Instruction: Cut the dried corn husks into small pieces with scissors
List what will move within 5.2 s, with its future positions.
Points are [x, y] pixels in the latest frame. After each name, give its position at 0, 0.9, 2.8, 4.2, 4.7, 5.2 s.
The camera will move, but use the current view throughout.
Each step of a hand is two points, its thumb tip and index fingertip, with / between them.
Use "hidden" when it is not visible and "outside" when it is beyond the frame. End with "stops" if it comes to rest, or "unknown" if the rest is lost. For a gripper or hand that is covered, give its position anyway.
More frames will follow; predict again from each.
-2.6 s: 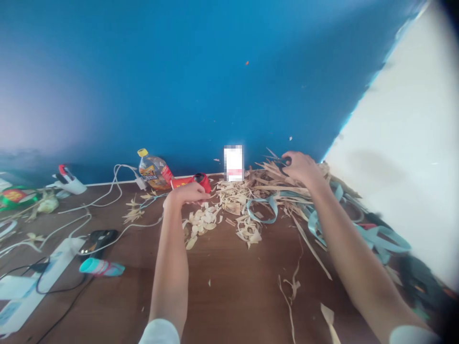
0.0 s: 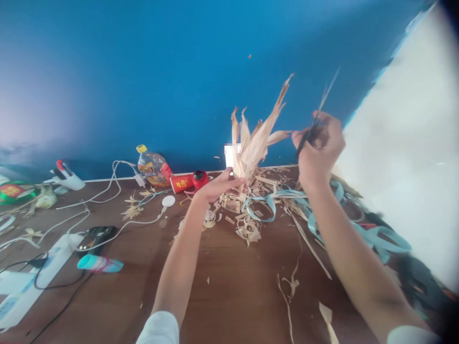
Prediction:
black-handled scissors: [314, 126] [261, 152] [281, 184] [274, 188] [271, 189] [269, 188]
whole dried corn husk bundle: [252, 148] [249, 152] [229, 128] [262, 145] [268, 146] [271, 145]
left hand: [248, 180]/[244, 173] [246, 182]/[234, 168] [220, 156]/[223, 151] [241, 173]/[245, 163] [241, 174]/[248, 167] [241, 191]/[252, 168]
right hand: [298, 133]/[311, 116] [257, 163]/[258, 150] [279, 193]/[268, 186] [282, 199]/[272, 200] [279, 198]/[272, 199] [278, 197]/[270, 198]

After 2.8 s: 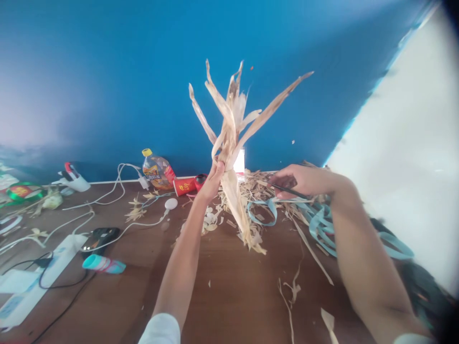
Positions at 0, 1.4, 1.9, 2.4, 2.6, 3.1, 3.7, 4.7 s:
black-handled scissors: [281, 188] [275, 192] [272, 193] [270, 192] [267, 193] [265, 193] [266, 196] [262, 190]
whole dried corn husk bundle: [231, 134] [261, 151] [266, 152] [267, 152] [268, 153] [268, 152] [270, 156] [246, 146]
left hand: [222, 161]/[225, 155] [242, 177]/[246, 167] [242, 178]/[249, 171] [243, 194]/[253, 172] [244, 195]/[255, 172] [247, 194]/[257, 176] [245, 197]/[258, 186] [234, 169]/[245, 167]
right hand: [279, 198]/[268, 190] [282, 203]/[273, 204] [279, 202]/[273, 203] [278, 201]/[271, 202] [275, 202]/[268, 203] [272, 200]/[265, 201] [275, 205]/[266, 204] [268, 200]/[264, 196]

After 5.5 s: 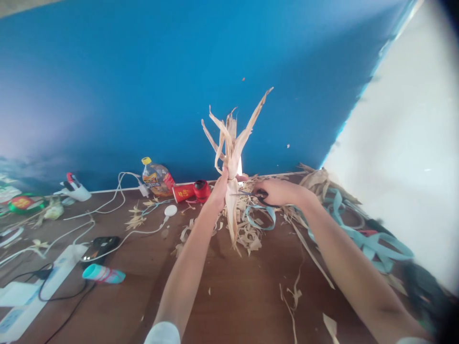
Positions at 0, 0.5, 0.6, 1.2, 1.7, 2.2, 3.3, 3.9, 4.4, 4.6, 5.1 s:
black-handled scissors: [255, 194] [265, 195] [264, 196] [252, 194] [246, 193] [246, 192] [247, 188] [248, 191] [249, 191] [248, 190] [262, 178]
whole dried corn husk bundle: [232, 151] [232, 151] [236, 151] [236, 151] [232, 153] [232, 153] [230, 148] [231, 150] [232, 151] [233, 152] [206, 158]
right hand: [264, 199]/[261, 198] [265, 205]/[262, 203] [266, 206]/[261, 204] [258, 203]/[254, 203] [253, 203]/[249, 201] [252, 203]/[251, 204] [253, 200]/[249, 197] [255, 201]/[250, 201] [260, 198]/[258, 202] [259, 197]/[261, 201] [264, 191]/[258, 186]

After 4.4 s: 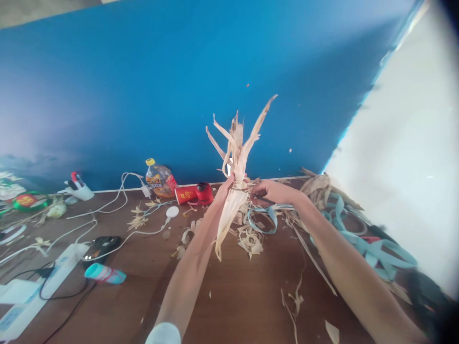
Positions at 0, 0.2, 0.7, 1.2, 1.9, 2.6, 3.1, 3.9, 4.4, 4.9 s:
black-handled scissors: [251, 194] [251, 193] [264, 182] [279, 198] [279, 203] [260, 184] [259, 170] [262, 170] [252, 184] [260, 172]
whole dried corn husk bundle: [236, 155] [236, 155] [210, 160] [236, 142] [325, 186] stops
single wide corn husk leaf: hidden [217, 301] [217, 301] [217, 301] [218, 306] [263, 206] [256, 193] [241, 188] [240, 176] [241, 167]
right hand: [262, 201]/[260, 206] [261, 201]/[263, 204] [266, 195]/[260, 190] [280, 211]/[274, 208] [280, 218]/[274, 213] [260, 199]/[257, 189] [256, 185]/[256, 172] [261, 185]/[261, 172] [256, 193]/[250, 186] [259, 187]/[256, 175]

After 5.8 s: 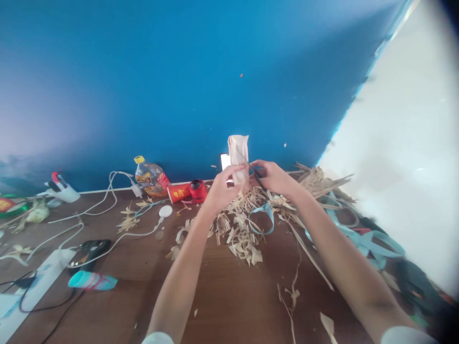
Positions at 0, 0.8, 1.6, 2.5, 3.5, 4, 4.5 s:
black-handled scissors: [255, 170] [264, 188] [263, 194] [269, 164] [268, 162] [273, 184] [266, 192]
single wide corn husk leaf: [239, 161] [242, 164] [242, 168] [241, 171] [248, 180] [239, 171] [244, 173]
left hand: [240, 186]/[247, 167] [246, 194]/[250, 170] [247, 198]/[250, 173] [245, 186]/[244, 179] [254, 199]/[255, 175] [249, 193]/[243, 164] [254, 197]/[249, 167]
right hand: [251, 184]/[245, 170] [269, 201]/[258, 196] [270, 203]/[261, 203] [266, 177]/[267, 174] [257, 170]/[258, 160] [274, 198]/[263, 186] [268, 205]/[260, 199]

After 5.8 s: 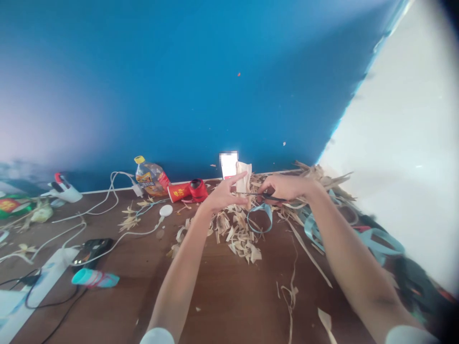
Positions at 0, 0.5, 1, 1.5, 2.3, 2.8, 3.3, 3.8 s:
black-handled scissors: [261, 194] [259, 197] [275, 192] [268, 176] [253, 172] [241, 180] [244, 176] [240, 177]
single wide corn husk leaf: [243, 178] [243, 178] [238, 178] [277, 226] stops
left hand: [250, 203]/[248, 173] [250, 203]/[248, 174] [245, 205]/[247, 175] [252, 209]/[255, 194] [244, 204]/[246, 199] [249, 198]/[246, 202] [242, 196]/[247, 190] [241, 189]/[244, 191]
right hand: [272, 201]/[261, 204] [265, 204]/[260, 207] [277, 203]/[269, 201] [267, 189]/[263, 185] [254, 183]/[249, 176] [250, 189]/[240, 179] [251, 186]/[241, 175] [248, 186]/[238, 174]

